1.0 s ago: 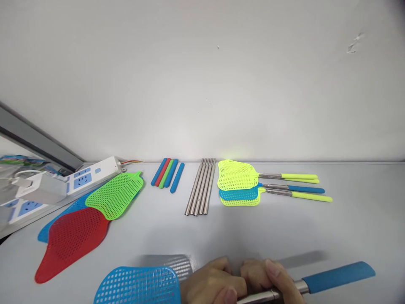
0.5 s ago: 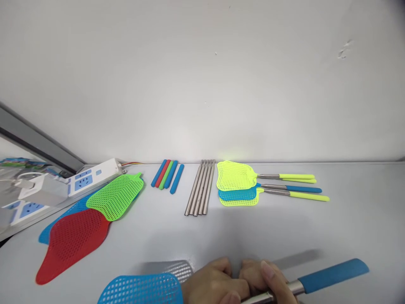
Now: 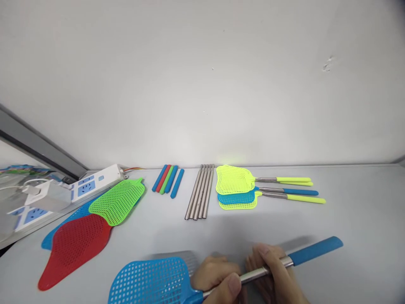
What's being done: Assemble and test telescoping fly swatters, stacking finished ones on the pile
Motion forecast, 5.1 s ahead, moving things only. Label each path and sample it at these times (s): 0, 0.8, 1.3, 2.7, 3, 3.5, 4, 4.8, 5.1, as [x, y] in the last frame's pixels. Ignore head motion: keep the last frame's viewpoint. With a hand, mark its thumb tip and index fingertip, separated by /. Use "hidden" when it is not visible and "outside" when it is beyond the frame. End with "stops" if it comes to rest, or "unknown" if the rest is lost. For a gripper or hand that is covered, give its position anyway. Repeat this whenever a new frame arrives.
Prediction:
blue fly swatter: [212, 291] [223, 238] [229, 240] [233, 249] [238, 255] [241, 261] [239, 251] stops
left hand: [241, 278]/outside [184, 223]/[208, 242] [193, 219]/[212, 227] [200, 228]/[220, 238] [205, 236]/[229, 246] [210, 243]/[236, 250] [211, 230]/[233, 245] [211, 231]/[231, 252] [209, 230]/[228, 246]
right hand: [260, 243]/[269, 279] [266, 240]/[275, 273] [262, 242]/[271, 279] [265, 247]/[272, 293] [264, 249]/[269, 296] [262, 250]/[266, 301] [260, 244]/[263, 292] [257, 243]/[262, 291] [254, 242]/[259, 286]

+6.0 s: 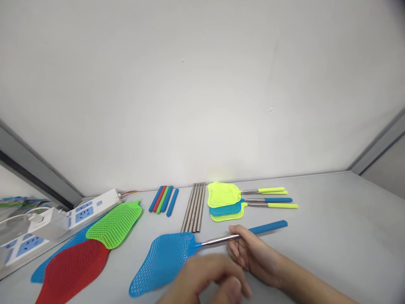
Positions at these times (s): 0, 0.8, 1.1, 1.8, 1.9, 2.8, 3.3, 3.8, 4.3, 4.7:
blue fly swatter: [206, 243] [209, 229] [212, 230] [213, 232] [215, 230] [218, 231] [218, 230] [223, 245] [225, 250] [226, 254]
left hand: [231, 267]/[242, 283] [206, 236]/[199, 245] [209, 237]/[202, 246] [209, 238]/[204, 250] [210, 239]/[204, 250] [211, 240]/[203, 250] [211, 240]/[205, 248] [222, 250]/[215, 266] [225, 258]/[220, 275] [226, 263]/[221, 281]
right hand: [232, 228]/[238, 257] [224, 212]/[231, 232] [225, 211]/[233, 231] [236, 203]/[247, 224] [236, 203]/[247, 224] [237, 204]/[247, 225] [236, 204]/[246, 224] [238, 204]/[249, 223] [239, 207]/[249, 224] [242, 212]/[253, 230]

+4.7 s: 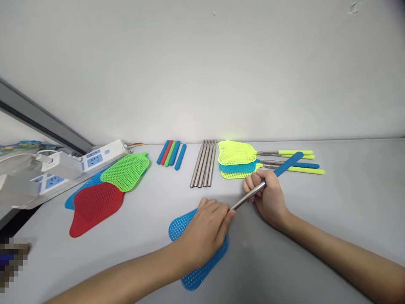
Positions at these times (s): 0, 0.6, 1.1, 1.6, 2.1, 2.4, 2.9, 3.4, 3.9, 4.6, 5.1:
blue fly swatter: [234, 208] [236, 212] [238, 213] [236, 206] [229, 201] [228, 200] [229, 203] stops
left hand: [233, 215]/[226, 228] [234, 219]/[227, 232] [235, 221]/[228, 234] [237, 211]/[228, 224] [233, 205]/[225, 217] [232, 204]/[226, 214] [233, 206]/[226, 216] [233, 208]/[227, 218] [233, 208]/[227, 218] [235, 208]/[228, 219] [235, 210]/[231, 218]
right hand: [256, 171]/[267, 190] [258, 179]/[267, 198] [253, 185]/[264, 206] [250, 178]/[257, 197] [253, 168]/[253, 179] [267, 156]/[270, 157] [280, 154]/[290, 164] [285, 158]/[293, 173] [282, 161]/[290, 178] [274, 165]/[283, 180] [273, 164]/[285, 173]

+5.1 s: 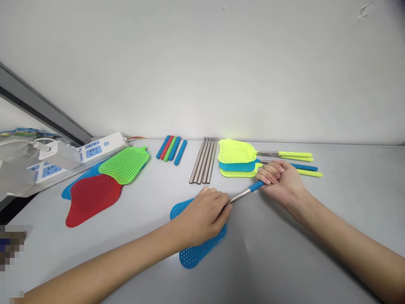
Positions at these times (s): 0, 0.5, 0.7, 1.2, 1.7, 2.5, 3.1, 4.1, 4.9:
blue fly swatter: [228, 203] [228, 202] [228, 203] [228, 202] [228, 201] [224, 196] [225, 178] [236, 166] [242, 164]
left hand: [232, 207]/[228, 215] [231, 206]/[222, 216] [230, 205]/[222, 216] [231, 206]/[222, 215] [231, 206]/[223, 215] [229, 198]/[222, 208] [240, 241]/[259, 228] [205, 177]/[208, 193] [215, 183]/[225, 193]
right hand: [272, 164]/[283, 173] [273, 165]/[283, 177] [275, 165]/[284, 180] [273, 164]/[281, 178] [273, 162]/[278, 177] [258, 163]/[255, 177] [250, 168]/[246, 171] [260, 161]/[257, 166] [247, 167]/[242, 171]

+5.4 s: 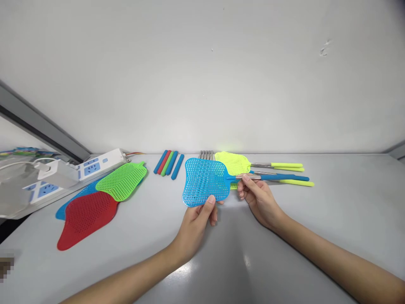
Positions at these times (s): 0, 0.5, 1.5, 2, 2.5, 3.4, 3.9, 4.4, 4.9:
blue fly swatter: [238, 177] [243, 176] [257, 164] [255, 166] [248, 168] [249, 164] stops
left hand: [214, 198]/[222, 204] [195, 189]/[203, 201] [209, 195]/[220, 200] [211, 197]/[221, 204] [214, 198]/[223, 206] [216, 200]/[226, 210] [216, 200]/[226, 211] [221, 206]/[229, 217] [160, 193]/[156, 175]
right hand: [245, 178]/[239, 183] [250, 175]/[246, 178] [253, 161]/[255, 175] [249, 165]/[252, 175] [250, 166]/[259, 177] [246, 168]/[247, 172] [246, 169]/[248, 174] [238, 179]/[241, 184] [229, 194]/[232, 198]

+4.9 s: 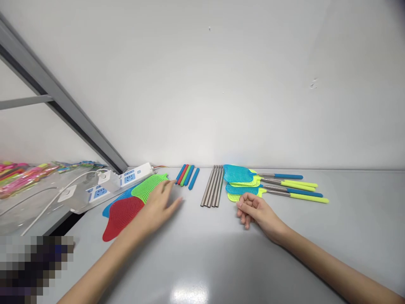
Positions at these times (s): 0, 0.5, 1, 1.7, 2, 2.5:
green swatter head: [150, 187] [155, 182] [165, 179] [180, 187] [181, 187] hidden
left hand: [181, 199]/[178, 184] [158, 192]/[157, 180] [166, 195]/[165, 178] [176, 206]/[180, 185] [176, 207]/[180, 186] unknown
right hand: [239, 202]/[242, 207] [241, 201]/[242, 207] [240, 198]/[241, 207] [226, 221]/[217, 209] [226, 217]/[218, 207] [227, 213]/[218, 215]

